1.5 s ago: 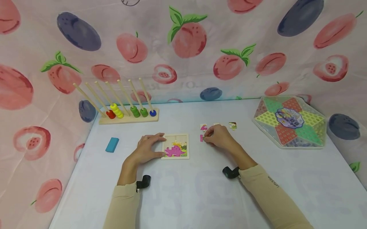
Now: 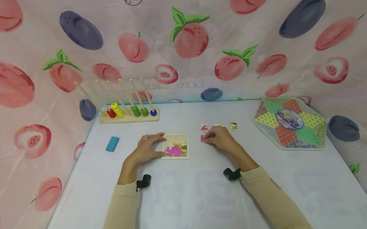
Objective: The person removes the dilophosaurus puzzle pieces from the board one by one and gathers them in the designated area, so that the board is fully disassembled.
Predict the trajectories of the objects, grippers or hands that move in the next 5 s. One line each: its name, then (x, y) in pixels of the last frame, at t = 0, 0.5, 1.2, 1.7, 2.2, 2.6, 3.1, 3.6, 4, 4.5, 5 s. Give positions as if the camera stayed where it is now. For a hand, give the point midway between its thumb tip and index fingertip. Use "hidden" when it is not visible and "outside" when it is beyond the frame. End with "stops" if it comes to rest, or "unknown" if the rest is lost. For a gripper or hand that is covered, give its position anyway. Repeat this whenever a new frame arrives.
pink and yellow cross-shaped jigsaw piece: (176, 146) (176, 146) (176, 146) (176, 146) (177, 146) (177, 147) (177, 147) (178, 146) (187, 141) (210, 134) (220, 137)
right hand: (204, 140) (189, 139) (176, 144) (177, 145) (178, 145) (178, 146) (178, 148) (177, 146) (186, 140) (210, 132) (221, 137)

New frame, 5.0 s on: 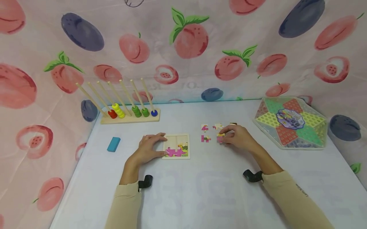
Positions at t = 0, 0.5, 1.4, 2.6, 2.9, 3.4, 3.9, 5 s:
right hand: (221, 137) (221, 136) (220, 138) (193, 138) (184, 144) (181, 148) stops

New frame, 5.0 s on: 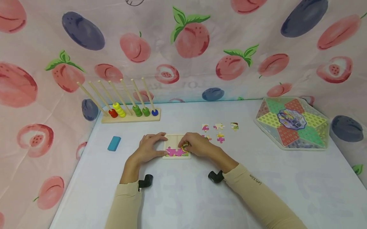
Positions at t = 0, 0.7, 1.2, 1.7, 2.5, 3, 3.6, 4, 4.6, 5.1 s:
yellow and dark green jigsaw piece: (185, 145) (185, 144) (197, 135) (228, 130) (236, 136) stops
right hand: (183, 148) (182, 148) (194, 138) (226, 132) (236, 136) (235, 137) (234, 137) (234, 137) (233, 135) (207, 136)

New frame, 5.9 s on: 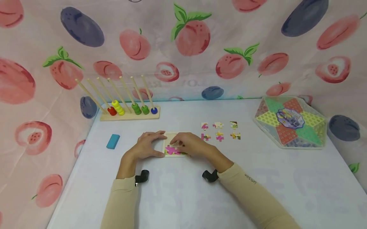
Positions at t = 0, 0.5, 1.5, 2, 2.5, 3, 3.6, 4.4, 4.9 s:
pink and lime corner jigsaw piece: (169, 151) (169, 151) (170, 151) (170, 151) (172, 150) (180, 141) (205, 142) (204, 152) (204, 151)
right hand: (175, 147) (171, 149) (171, 150) (171, 152) (172, 151) (179, 142) (203, 143) (205, 152) (205, 151)

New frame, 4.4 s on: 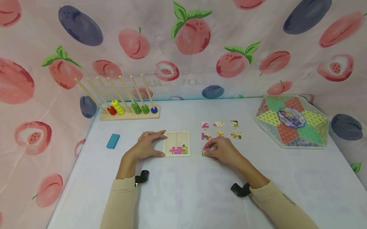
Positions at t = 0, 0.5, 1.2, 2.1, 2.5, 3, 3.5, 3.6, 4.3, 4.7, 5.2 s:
right hand: (205, 151) (205, 150) (205, 151) (192, 143) (180, 145) (176, 149) stops

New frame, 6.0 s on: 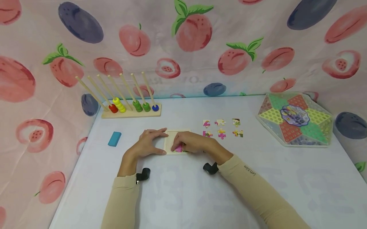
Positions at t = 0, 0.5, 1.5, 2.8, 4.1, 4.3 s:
mostly pink jigsaw piece: (178, 149) (179, 148) (194, 134) (227, 149) stops
right hand: (177, 150) (178, 149) (190, 137) (225, 150) stops

